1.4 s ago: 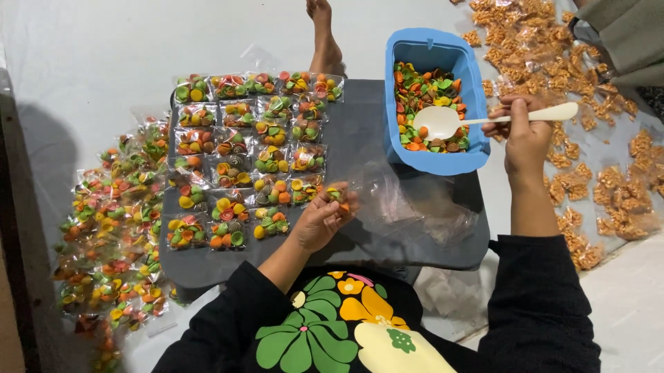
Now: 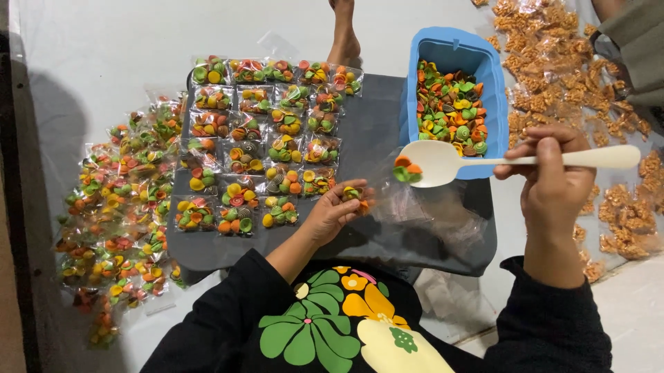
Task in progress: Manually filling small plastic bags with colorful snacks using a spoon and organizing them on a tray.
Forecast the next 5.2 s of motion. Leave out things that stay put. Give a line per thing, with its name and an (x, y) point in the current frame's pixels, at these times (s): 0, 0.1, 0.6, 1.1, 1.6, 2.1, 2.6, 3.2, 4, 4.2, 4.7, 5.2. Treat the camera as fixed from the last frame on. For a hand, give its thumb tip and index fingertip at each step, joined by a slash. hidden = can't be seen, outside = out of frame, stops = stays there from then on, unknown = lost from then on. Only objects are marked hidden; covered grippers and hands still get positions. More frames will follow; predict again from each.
white plastic spoon: (508, 162) (502, 167) (512, 155) (481, 136) (455, 125) stops
small clear bag of colorful snacks: (363, 195) (363, 195) (352, 187) (353, 189) (349, 195) (361, 220) (370, 225) (364, 227) (350, 232) (354, 227) stops
left hand: (357, 204)/(362, 182) (358, 204)/(363, 182) (347, 199)/(353, 172) (346, 196)/(349, 174) (351, 202)/(351, 182) (365, 235)/(357, 199) (364, 328)/(378, 337) (388, 323)/(391, 342) (354, 238)/(350, 217) (353, 232)/(353, 214) (351, 227)/(351, 214) (345, 221)/(346, 208)
right hand: (545, 140)/(537, 132) (532, 150)/(525, 140) (572, 153)/(569, 145) (496, 148)/(501, 139) (412, 218)/(429, 193) (375, 226)/(376, 218) (388, 231)/(391, 221) (382, 233)/(384, 224) (361, 237)/(366, 221) (358, 230)/(364, 218) (366, 223)/(366, 218) (370, 221)/(371, 217)

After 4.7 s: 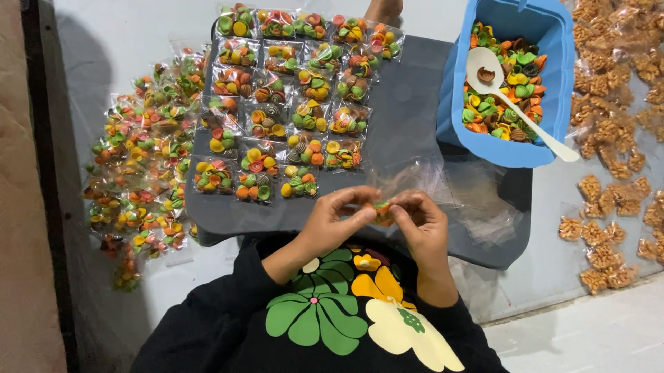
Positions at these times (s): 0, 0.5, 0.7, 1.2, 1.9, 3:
small clear bag of colorful snacks: (383, 211) (381, 209) (378, 212) (377, 225) (382, 227) (363, 201)
left hand: (377, 211)/(378, 197) (372, 204)/(374, 190) (370, 206)/(371, 194) (366, 211)/(369, 202) (364, 216)/(374, 183) (341, 239)/(352, 203)
right hand: (392, 207)/(394, 202) (397, 206)/(399, 202) (396, 210)/(399, 202) (400, 219)/(401, 213) (405, 221)/(401, 221) (358, 231)/(378, 193)

